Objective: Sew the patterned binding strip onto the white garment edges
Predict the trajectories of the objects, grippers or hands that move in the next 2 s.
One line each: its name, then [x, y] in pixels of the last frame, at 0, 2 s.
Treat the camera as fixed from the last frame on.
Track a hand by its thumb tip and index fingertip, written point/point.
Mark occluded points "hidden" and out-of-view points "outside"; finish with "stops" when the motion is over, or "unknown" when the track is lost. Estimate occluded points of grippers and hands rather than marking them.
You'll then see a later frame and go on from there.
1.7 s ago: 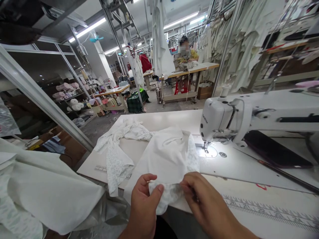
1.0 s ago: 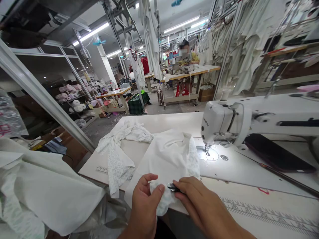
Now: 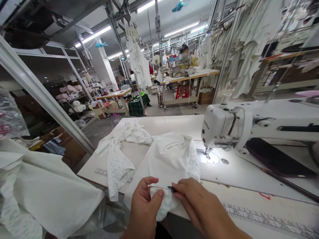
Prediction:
white garment with patterned sleeves: [159, 161] [140, 167]
red thread snips with black blades: [172, 189] [195, 186]
left hand: [164, 187]/[156, 180] [152, 182]/[153, 185]
right hand: [181, 191]/[173, 185] [187, 182]/[185, 186]

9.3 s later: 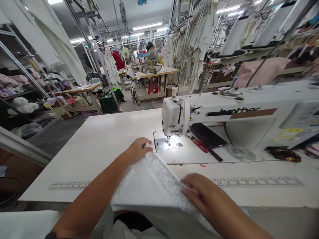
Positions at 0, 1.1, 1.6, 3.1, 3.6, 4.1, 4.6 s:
white garment with patterned binding strip: [152, 189] [156, 196] [153, 188] [161, 182] [162, 171] stops
left hand: [152, 148]/[153, 143] [167, 170]/[168, 173] [163, 160]/[162, 164] [165, 151]/[171, 152] [165, 149]/[168, 156] [166, 151]/[169, 156] [167, 151]/[170, 155]
right hand: [185, 191]/[182, 189] [186, 191]/[180, 192] [167, 169]/[166, 160] [171, 166]/[171, 154] [170, 162]/[171, 152] [170, 161]/[171, 154] [172, 165]/[171, 153]

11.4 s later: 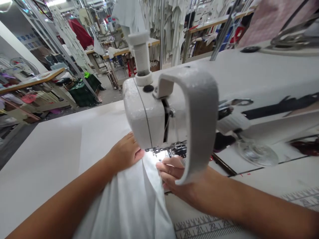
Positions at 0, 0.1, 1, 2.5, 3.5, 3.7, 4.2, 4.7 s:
white garment with patterned binding strip: [127, 189] [128, 193] outside outside outside outside [103, 220] [103, 234]
left hand: [141, 148]/[139, 152] [140, 153]/[140, 158] outside outside outside outside outside unknown

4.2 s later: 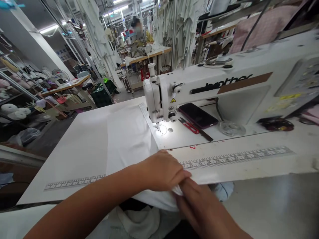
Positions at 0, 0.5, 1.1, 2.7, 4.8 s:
left hand: [188, 176]/[180, 183] [189, 180]/[190, 182] [194, 191]/[188, 198] [182, 183]/[172, 158] [172, 175]/[175, 179]
right hand: [179, 189]/[175, 186] [186, 185]/[190, 181] [190, 201]/[196, 204] unknown

